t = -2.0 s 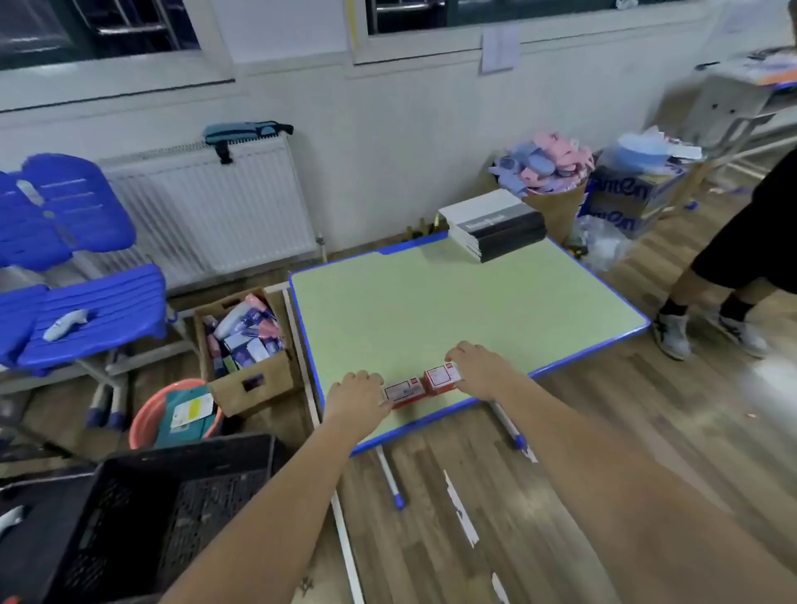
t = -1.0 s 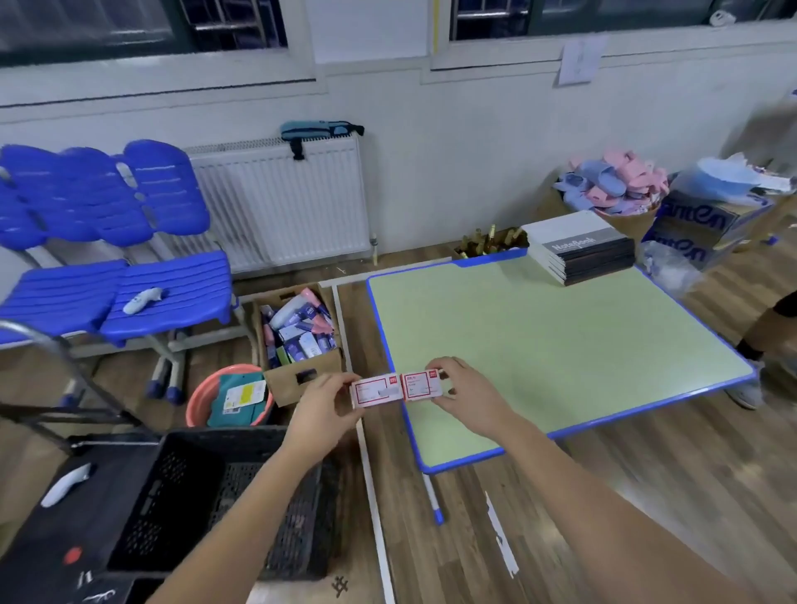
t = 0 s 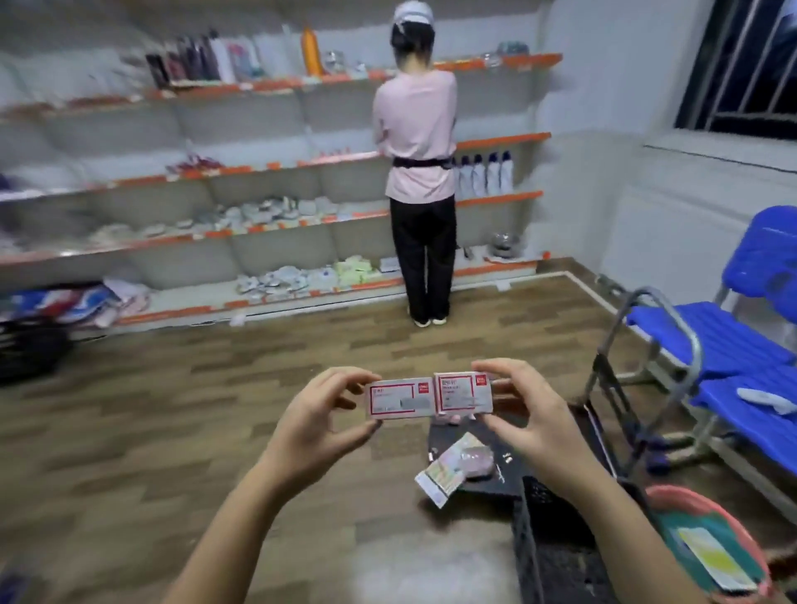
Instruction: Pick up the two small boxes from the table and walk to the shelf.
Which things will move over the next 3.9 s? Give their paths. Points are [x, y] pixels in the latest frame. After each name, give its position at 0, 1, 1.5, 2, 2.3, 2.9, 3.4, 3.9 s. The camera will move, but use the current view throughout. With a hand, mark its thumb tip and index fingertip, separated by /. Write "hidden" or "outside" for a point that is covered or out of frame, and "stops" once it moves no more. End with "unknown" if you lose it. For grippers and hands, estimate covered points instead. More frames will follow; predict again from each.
red and white staple box: [400, 399] [172, 271] [149, 221] [106, 211] [95, 201] [83, 187] [57, 177] [52, 173]
red and white paper clip box: [463, 392] [206, 253] [181, 211] [126, 199] [114, 192] [97, 178] [69, 169] [64, 167]
left hand: [381, 419]/[385, 376] [162, 284]/[159, 264] [144, 231]/[137, 216] [100, 221]/[94, 204] [91, 209]/[87, 194] [80, 195]/[73, 180] [54, 185]/[49, 171] [49, 179]/[43, 167]
right hand: [481, 420]/[470, 368] [225, 273]/[220, 249] [197, 228]/[189, 209] [141, 214]/[133, 199] [129, 205]/[121, 192] [108, 189]/[103, 178] [78, 179]/[77, 170] [75, 175]/[71, 166]

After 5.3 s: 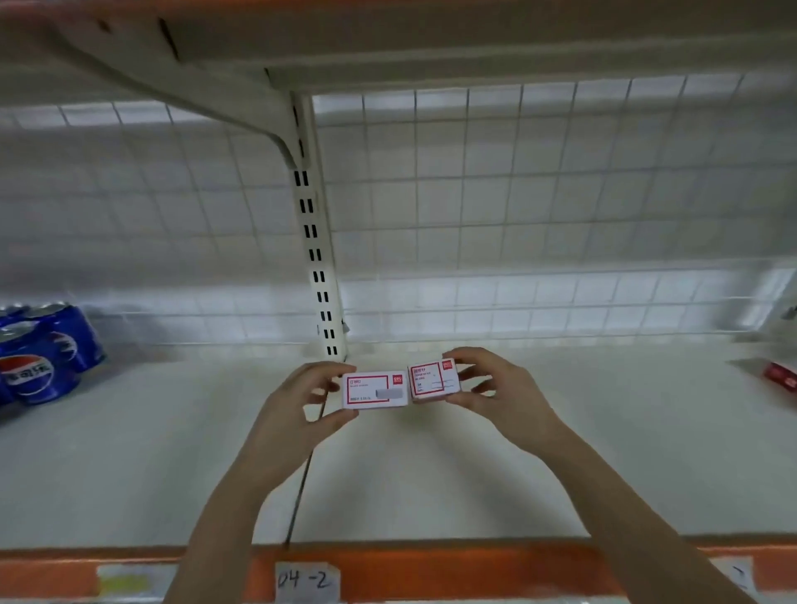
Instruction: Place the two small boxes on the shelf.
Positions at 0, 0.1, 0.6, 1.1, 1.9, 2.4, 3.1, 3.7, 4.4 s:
red and white staple box: [375, 390] [362, 386] [348, 392] [350, 391] [381, 378] [461, 360] [461, 355] stops
red and white paper clip box: [433, 380] [413, 374] [368, 353] [357, 355] stops
left hand: [355, 410]/[358, 370] [343, 406]/[344, 369] [330, 409]/[331, 374] [333, 409]/[332, 371] [370, 390]/[370, 359] [452, 368]/[447, 346] [451, 355]/[451, 338] [455, 357]/[449, 341] [624, 386]/[612, 356]
right hand: [444, 395]/[443, 358] [424, 389]/[421, 355] [373, 363]/[380, 340] [362, 363]/[368, 345] [437, 362]/[433, 346] [514, 354]/[507, 340] [514, 355]/[508, 343] [513, 357]/[509, 346] [647, 373]/[637, 345]

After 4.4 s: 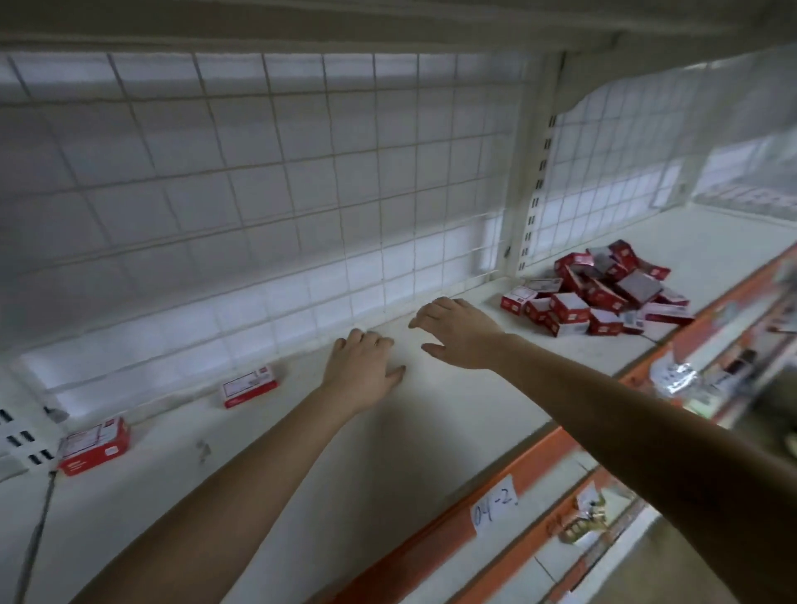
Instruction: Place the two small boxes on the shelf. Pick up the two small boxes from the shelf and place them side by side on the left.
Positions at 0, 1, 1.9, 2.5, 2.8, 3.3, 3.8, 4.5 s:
red and white staple box: hidden [580, 278] [579, 276] [608, 301] [600, 311] [608, 333] [592, 333] [581, 343]
red and white paper clip box: [639, 288] [663, 280] [674, 276] [683, 295] [681, 306] [686, 315] [683, 317] [681, 328]
left hand: [404, 361]/[392, 333] [589, 297]/[568, 254] [599, 294]/[563, 255] [618, 327]/[604, 283] [625, 337]/[580, 291] [639, 350]/[594, 308] [625, 342]/[574, 310] [583, 361]/[573, 330]
right hand: [419, 341]/[408, 317] [635, 296]/[642, 262] [637, 298]/[638, 262] [634, 324]/[631, 281] [628, 337]/[631, 294] [633, 345]/[633, 303] [636, 348]/[634, 303] [651, 345]/[618, 323]

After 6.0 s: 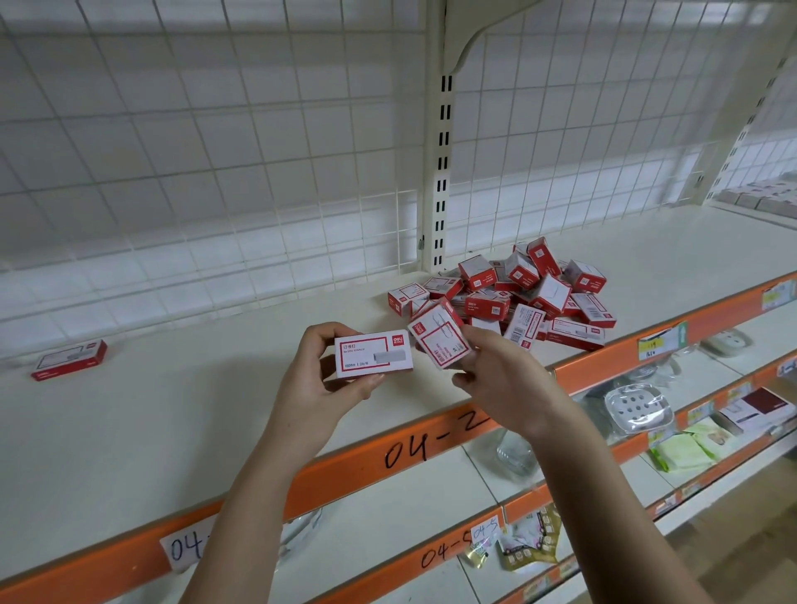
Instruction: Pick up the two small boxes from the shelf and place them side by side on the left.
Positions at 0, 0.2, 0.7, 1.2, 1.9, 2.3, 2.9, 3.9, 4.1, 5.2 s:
red and white staple box: [374, 354] [374, 350] [316, 359] [119, 396] outside outside outside [142, 336] [147, 336] [135, 345]
red and white paper clip box: [440, 334] [437, 325] [382, 346] [189, 369] outside outside outside stops
left hand: [379, 375]/[359, 340] [377, 372]/[357, 334] [323, 380]/[299, 344] [129, 417]/[95, 385] outside outside outside [143, 335]/[127, 321] [142, 334]/[130, 325] [109, 357]/[113, 336]
right hand: [458, 334]/[431, 339] [448, 342]/[421, 318] [378, 381]/[370, 336] [195, 400]/[191, 355] outside outside outside [181, 337]/[187, 321] [183, 338]/[187, 324] [177, 345]/[181, 330]

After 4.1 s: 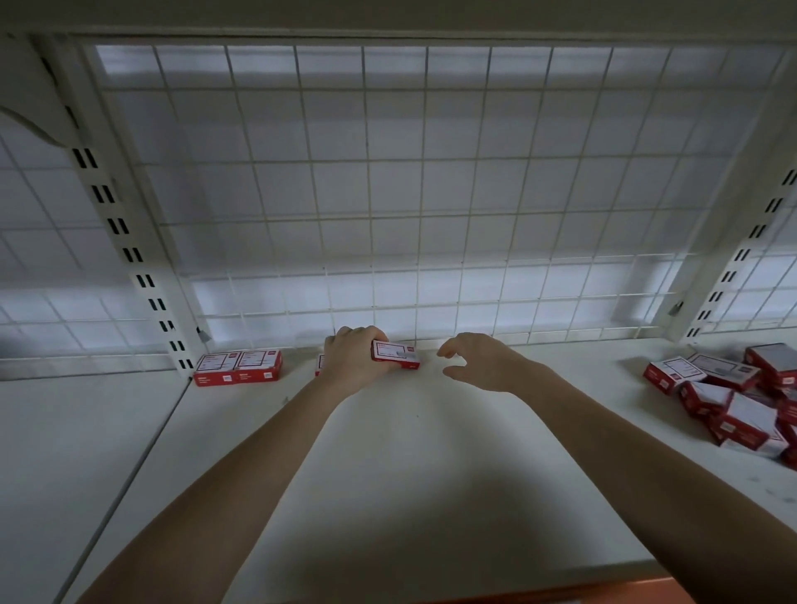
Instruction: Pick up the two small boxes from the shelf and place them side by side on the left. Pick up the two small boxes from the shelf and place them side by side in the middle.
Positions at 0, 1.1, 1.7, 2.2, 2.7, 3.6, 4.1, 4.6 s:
red and white paper clip box: [772, 364] [772, 364] [772, 364] [777, 363] [782, 363] outside outside outside
left hand: [402, 354]/[385, 341] [374, 370]/[372, 348] [450, 369]/[449, 337] [752, 391]/[708, 354] outside/[767, 346] outside outside outside
right hand: [444, 368]/[438, 351] [434, 373]/[429, 356] [469, 375]/[462, 346] [777, 391]/[768, 349] outside outside outside outside

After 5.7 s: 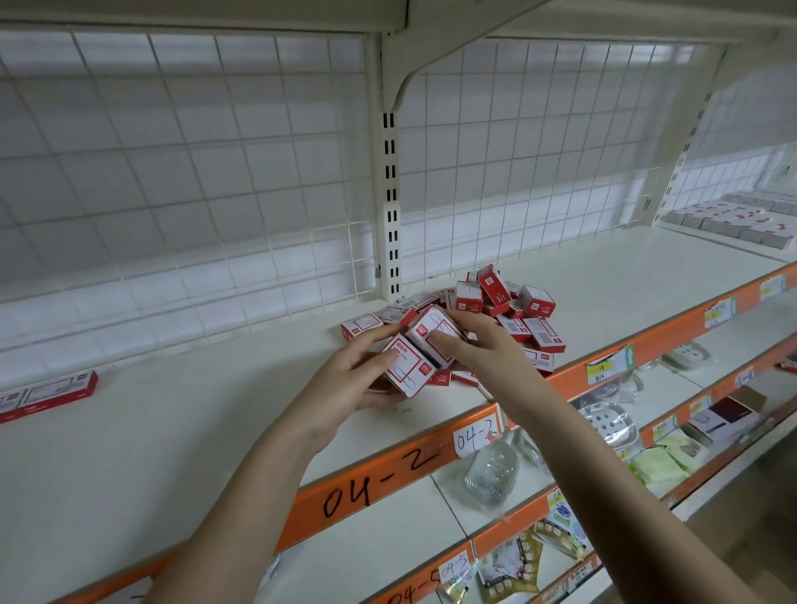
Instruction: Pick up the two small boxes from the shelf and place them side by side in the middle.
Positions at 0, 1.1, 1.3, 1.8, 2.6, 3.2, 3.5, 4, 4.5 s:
red and white paper clip box: [406, 365] [366, 355] [360, 360] [290, 392] outside outside outside outside outside
red and white paper clip box: [435, 335] [425, 323] [411, 339] [341, 370] outside outside outside outside outside
left hand: [396, 354]/[408, 327] [375, 381]/[352, 342] [370, 386]/[348, 344] [309, 413]/[292, 374] outside outside outside outside outside
right hand: [429, 327]/[425, 310] [429, 330]/[439, 313] [411, 349]/[412, 318] [361, 391]/[351, 350] [10, 452]/[19, 410] outside outside outside outside

